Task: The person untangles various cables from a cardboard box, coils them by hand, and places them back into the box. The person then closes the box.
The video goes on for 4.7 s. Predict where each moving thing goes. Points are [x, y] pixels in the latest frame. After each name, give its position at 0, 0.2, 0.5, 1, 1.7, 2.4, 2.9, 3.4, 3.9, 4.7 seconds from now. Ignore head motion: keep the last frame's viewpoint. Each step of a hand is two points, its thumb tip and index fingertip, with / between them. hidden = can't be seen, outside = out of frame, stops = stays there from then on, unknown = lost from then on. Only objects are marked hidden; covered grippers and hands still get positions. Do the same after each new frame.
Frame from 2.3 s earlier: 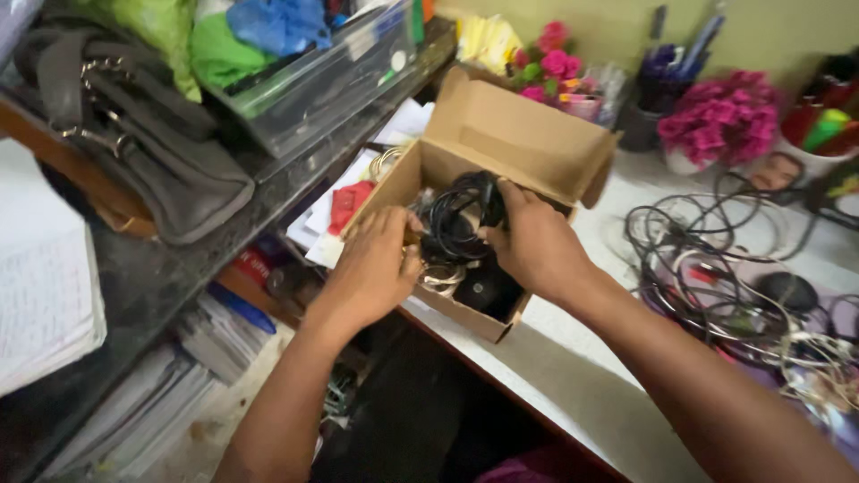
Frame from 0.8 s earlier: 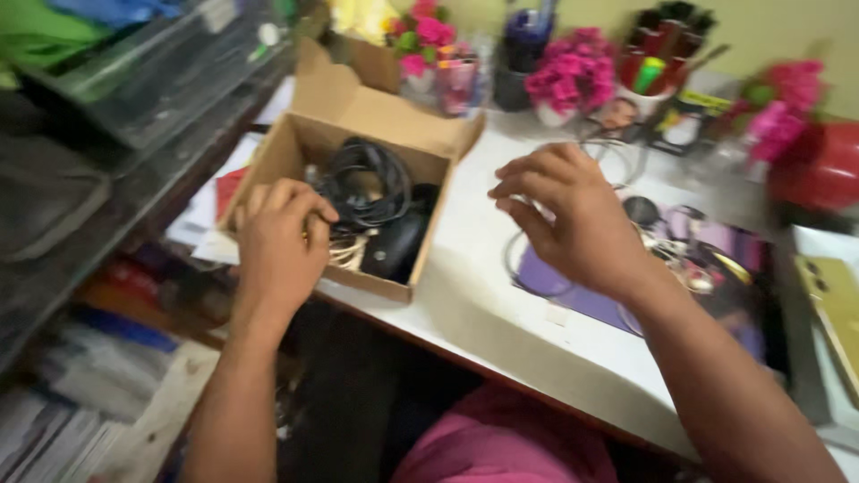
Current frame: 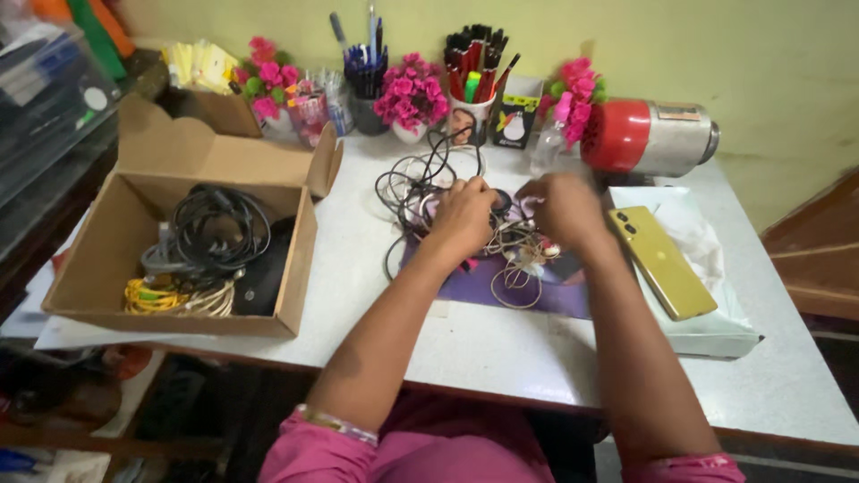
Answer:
cream wired earphones: [519, 255] [521, 253] [525, 208] [510, 168] [525, 153] [568, 201] [434, 204] [508, 155] [542, 172] [510, 165]
left hand: [484, 222]/[499, 208] [480, 215]/[494, 197] [469, 161]/[472, 161] [491, 175]/[481, 166] [479, 166]/[475, 174] [564, 230]/[576, 221] [451, 145]/[467, 165] [459, 160]/[473, 188] [427, 193]/[434, 173] [498, 177]/[504, 153]
right hand: [537, 211]/[522, 200] [536, 213]/[526, 207] [606, 126]/[604, 128] [539, 165]/[523, 172] [624, 129]/[610, 140] [627, 116]/[597, 96] [563, 149]/[586, 148] [595, 130]/[585, 143] [633, 121]/[625, 122] [522, 178]/[518, 167]

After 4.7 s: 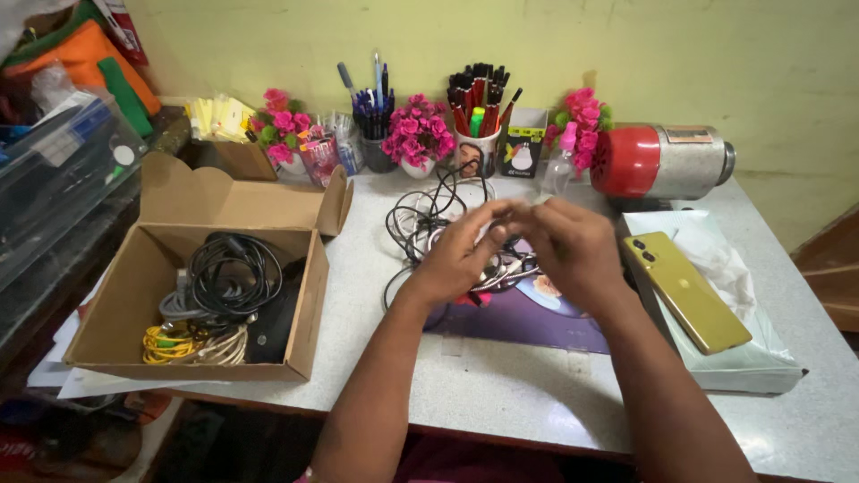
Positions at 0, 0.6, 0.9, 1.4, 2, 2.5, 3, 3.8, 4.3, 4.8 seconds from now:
cream wired earphones: [517, 215] [405, 230] [413, 197] [437, 197] [415, 185] [480, 230] [505, 267] [494, 234] [497, 251] [353, 230]
left hand: [505, 227]/[511, 202] [367, 170]/[395, 155] [406, 180]/[416, 161] [436, 189]/[443, 154] [409, 181]/[412, 145] [470, 218]/[493, 222] [504, 257]/[518, 266] [476, 218]/[510, 211] [494, 276]/[504, 252] [326, 219]/[330, 217]
right hand: [530, 226]/[526, 215] [535, 221]/[552, 220] [511, 267]/[509, 263] [495, 262]/[494, 261] [492, 263]/[492, 259] [542, 221]/[538, 225] [545, 211]/[546, 211] [525, 221]/[525, 225] [495, 260]/[521, 239] [342, 242]/[351, 219]

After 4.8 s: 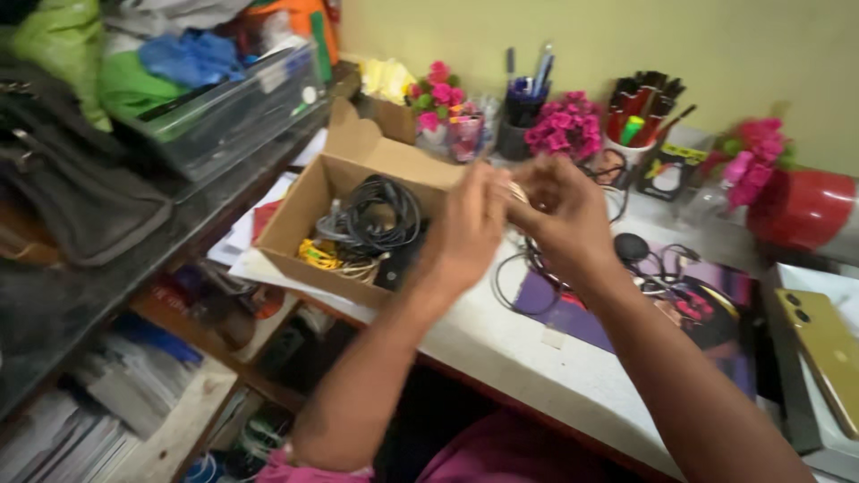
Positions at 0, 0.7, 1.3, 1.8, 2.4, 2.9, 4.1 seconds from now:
cream wired earphones: [518, 196] [369, 256] [386, 252] [363, 259] stops
thin black earphones: [675, 264] [675, 264] [675, 264] [675, 264] [679, 270] [656, 219] [629, 227]
left hand: [504, 178]/[499, 180] [362, 251]/[366, 244] [370, 265]/[382, 244] [496, 238]/[494, 198] [641, 272]/[657, 274] [666, 205]/[665, 201] [628, 204]/[627, 199]
right hand: [505, 204]/[517, 187] [382, 272]/[396, 259] [406, 243]/[419, 233] [525, 234]/[542, 233] [715, 271]/[707, 264] [673, 237]/[672, 223] [663, 259]/[659, 250]

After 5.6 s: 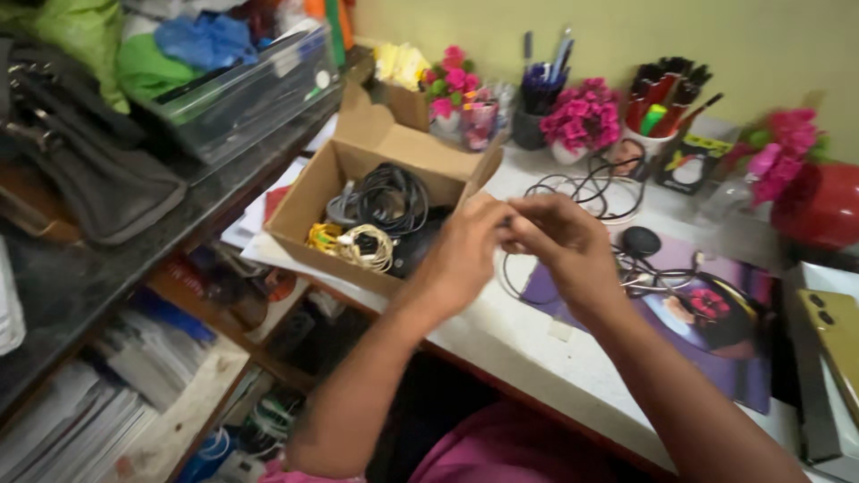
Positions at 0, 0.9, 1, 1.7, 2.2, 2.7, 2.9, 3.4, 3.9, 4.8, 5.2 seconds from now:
thin black earphones: [509, 225] [433, 254] [434, 247] hidden hidden hidden hidden hidden hidden hidden hidden
round black puck with cord: [639, 241] [639, 241] [639, 241] [639, 241] [652, 242] [639, 262] [718, 220] [755, 311] [760, 320] [723, 331] [681, 271]
black USB cable: [591, 201] [591, 201] [591, 201] [591, 201] [606, 207] [565, 220] [552, 224] [548, 225] [558, 232] [550, 235] [579, 230]
white charging cable: [611, 215] [611, 215] [611, 215] [611, 215] [611, 215] [611, 215] [622, 264] [623, 251] [628, 276] [610, 275] [602, 254]
left hand: [503, 230]/[518, 218] [425, 265]/[428, 251] [424, 252]/[437, 238] [640, 280]/[629, 270] [560, 169]/[569, 171] [625, 234]/[644, 194] [609, 244]/[618, 217] [614, 226]/[612, 220] [623, 235]/[625, 232] [617, 225]/[617, 219] [570, 208]/[566, 204]
right hand: [522, 224]/[517, 208] [449, 262]/[442, 245] [454, 267]/[448, 247] [699, 239]/[691, 230] [662, 248]/[665, 228] [643, 269]/[648, 242] [733, 218]/[738, 209] [661, 237]/[681, 199] [652, 239]/[656, 227] [615, 245]/[625, 218] [819, 215]/[812, 216]

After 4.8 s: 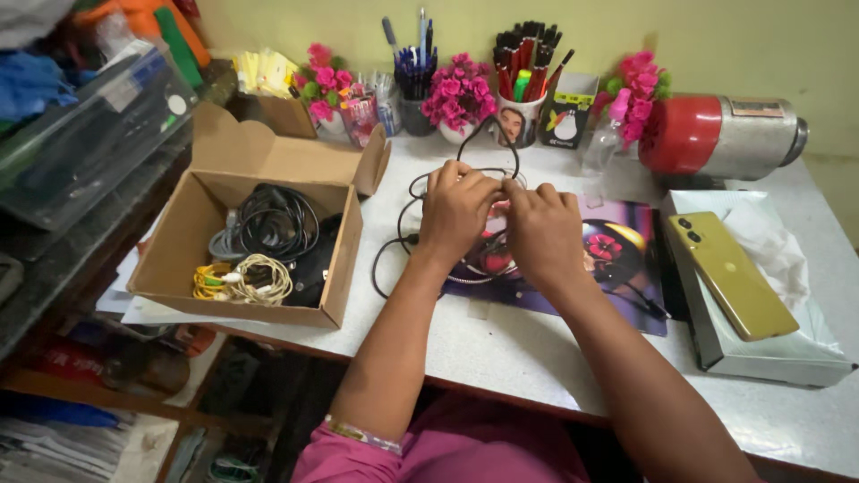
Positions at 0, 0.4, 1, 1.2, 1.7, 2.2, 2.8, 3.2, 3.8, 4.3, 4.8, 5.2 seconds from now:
round black puck with cord: [611, 272] [557, 228] [602, 262] [625, 254] [554, 230] [556, 233] [556, 231] [551, 231] [544, 238] [549, 238] [558, 231] [489, 190]
black USB cable: [416, 228] [455, 212] [478, 223] [477, 207] [452, 198] [433, 196] [515, 167] stops
white charging cable: [481, 255] [481, 231] [488, 249] [493, 233] [454, 199] [424, 215] stops
left hand: [500, 195]/[499, 189] [459, 186]/[455, 183] [499, 197]/[495, 186] [485, 191]/[470, 179] [432, 151]/[433, 148] [515, 184]/[517, 155] [404, 140]/[428, 129] [513, 191]/[531, 201] [446, 151]/[441, 119] [450, 150]/[487, 133] [514, 202]/[540, 208] [471, 159]/[470, 135]
right hand: [502, 214]/[504, 187] [653, 151]/[650, 153] [520, 200]/[513, 190] [546, 186]/[539, 178] [645, 139]/[650, 140] [608, 151]/[613, 148] [592, 192]/[609, 150] [505, 223]/[521, 170] [523, 196]/[525, 192] [523, 198]/[517, 188] [552, 183]/[554, 175] [516, 229]/[509, 214]

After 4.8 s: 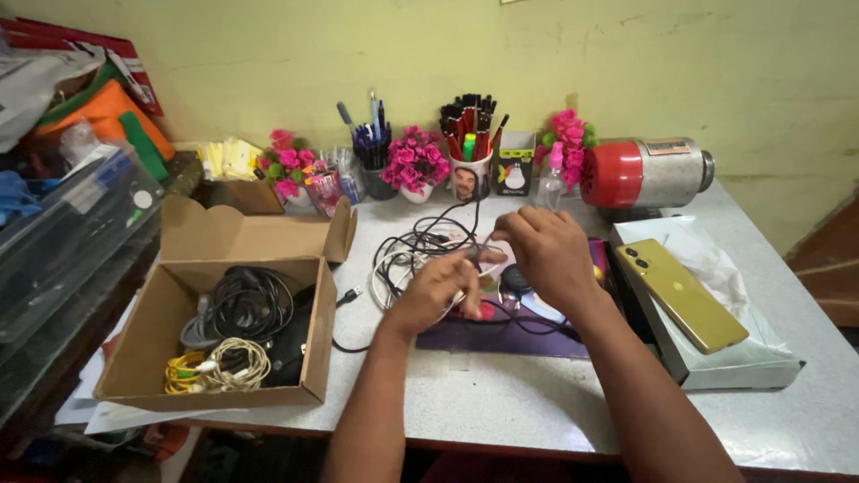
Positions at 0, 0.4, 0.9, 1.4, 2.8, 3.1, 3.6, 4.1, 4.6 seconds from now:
round black puck with cord: [515, 280] [450, 251] [429, 235] [540, 302] [461, 284] [330, 272] [188, 284] hidden hidden
left hand: [471, 260]/[497, 262] [430, 226]/[426, 204] [391, 231]/[419, 196] [476, 265]/[498, 276] [423, 277]/[449, 278] [277, 268]/[306, 274] [152, 299]/[157, 266] [226, 323]/[209, 305] [243, 330]/[214, 296]
right hand: [502, 239]/[503, 232] [479, 283]/[471, 270] [491, 268]/[481, 257] [502, 226]/[508, 223] [437, 303]/[430, 273] [304, 306]/[322, 271] [205, 303]/[231, 274] [256, 339]/[266, 321] [269, 342]/[279, 330]

